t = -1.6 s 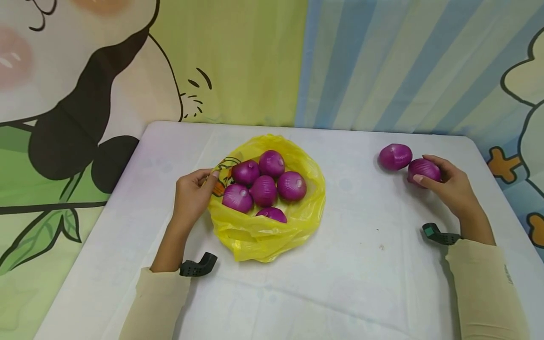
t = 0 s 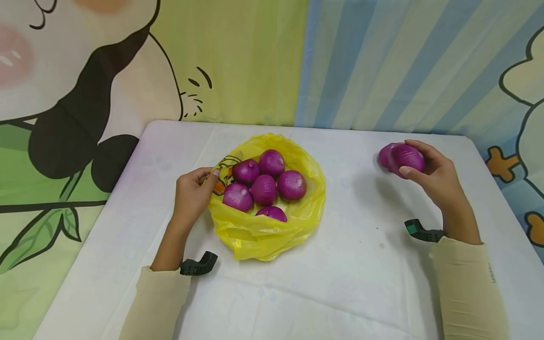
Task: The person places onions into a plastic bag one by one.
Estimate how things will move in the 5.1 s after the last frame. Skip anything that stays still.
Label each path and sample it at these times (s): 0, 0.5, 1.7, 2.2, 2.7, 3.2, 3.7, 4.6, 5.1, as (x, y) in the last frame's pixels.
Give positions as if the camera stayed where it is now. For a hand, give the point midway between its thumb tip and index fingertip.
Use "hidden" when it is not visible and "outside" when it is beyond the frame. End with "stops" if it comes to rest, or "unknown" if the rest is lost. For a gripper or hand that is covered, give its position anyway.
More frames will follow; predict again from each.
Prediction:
purple onion: (406, 161) (379, 163) (331, 159) (313, 155) (294, 150) (277, 147) (258, 156) (245, 173) (245, 173)
right hand: (403, 152) (375, 156) (326, 155) (308, 151) (286, 143) (269, 143) (249, 153) (265, 147) (279, 141)

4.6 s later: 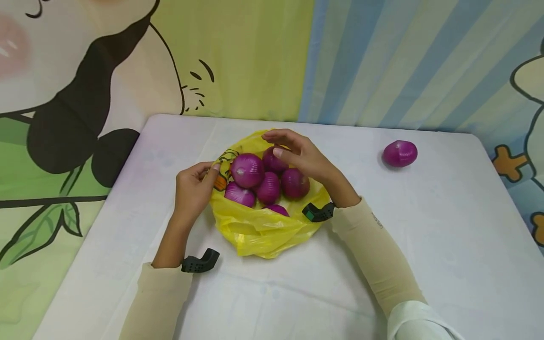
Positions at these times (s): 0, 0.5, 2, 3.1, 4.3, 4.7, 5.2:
purple onion: (400, 154) (400, 154) (400, 154) (400, 154) (391, 142) (376, 134) (347, 133)
right hand: (268, 144) (283, 138) (381, 121) (401, 140) (389, 132) (374, 126) (343, 126)

